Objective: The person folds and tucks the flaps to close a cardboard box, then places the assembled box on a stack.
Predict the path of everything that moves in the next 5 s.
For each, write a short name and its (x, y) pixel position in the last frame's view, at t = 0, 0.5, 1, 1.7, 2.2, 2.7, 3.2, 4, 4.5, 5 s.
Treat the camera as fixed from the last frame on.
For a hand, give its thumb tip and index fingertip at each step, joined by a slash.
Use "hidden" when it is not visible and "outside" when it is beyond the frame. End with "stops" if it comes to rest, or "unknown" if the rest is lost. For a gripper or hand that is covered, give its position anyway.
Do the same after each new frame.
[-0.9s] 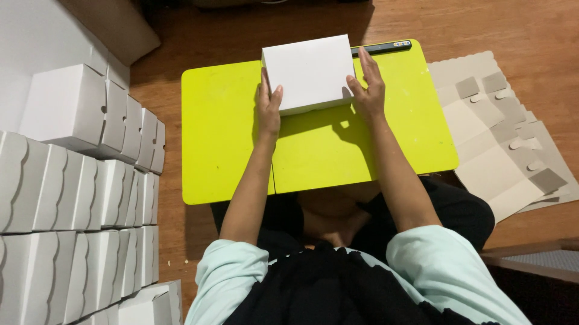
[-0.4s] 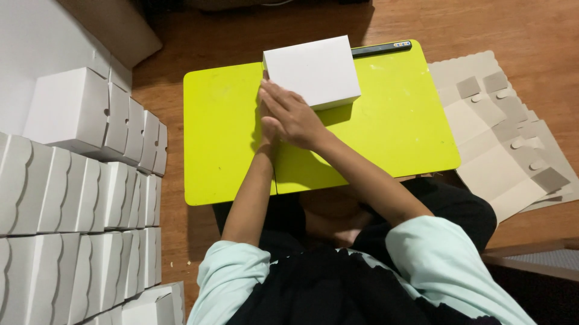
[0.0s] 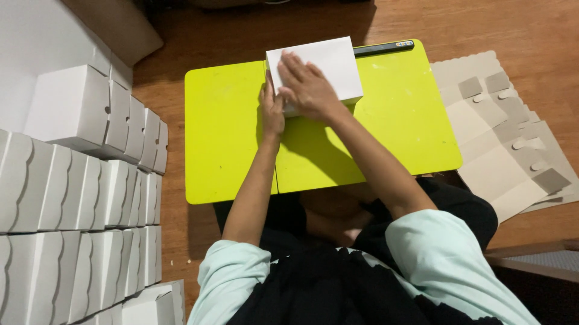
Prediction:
white folded cardboard box: (315, 75) (314, 80) (316, 79) (301, 72) (263, 74) (95, 54) (54, 82) (40, 94) (44, 94) (44, 99)
left hand: (281, 86)/(267, 71) (281, 88)/(269, 73) (282, 87)/(268, 69) (271, 86)/(253, 67) (236, 91)/(224, 81) (99, 90)/(75, 104) (46, 100)/(49, 110) (33, 114)/(41, 131) (45, 116)/(70, 119) (82, 117)/(81, 128)
right hand: (278, 89)/(280, 61) (339, 67)/(350, 40) (349, 67)/(354, 45) (346, 65)/(342, 50) (326, 81)/(321, 66) (323, 85)/(318, 69) (322, 88)/(318, 75) (323, 92)/(318, 80) stops

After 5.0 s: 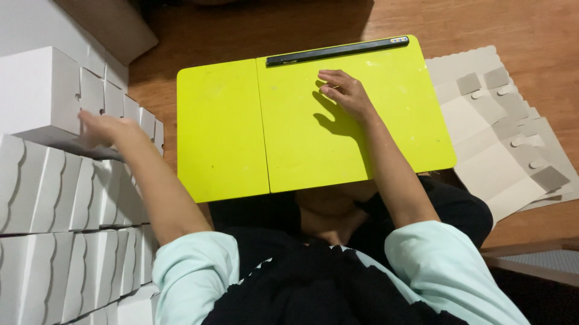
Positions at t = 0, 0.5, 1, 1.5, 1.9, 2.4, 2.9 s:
flat die-cut cardboard box blank: (488, 153) (488, 153) (488, 153) (488, 153) (488, 153) (498, 153) (489, 134)
left hand: (82, 114)/(82, 125) (299, 82)/(267, 53) (322, 100)/(321, 80) stops
right hand: (322, 89)/(317, 76) (322, 89)/(318, 72) (324, 96)/(317, 77) (459, 116)/(469, 112) (460, 143)/(473, 155) (465, 155)/(469, 152) (533, 131)/(532, 131)

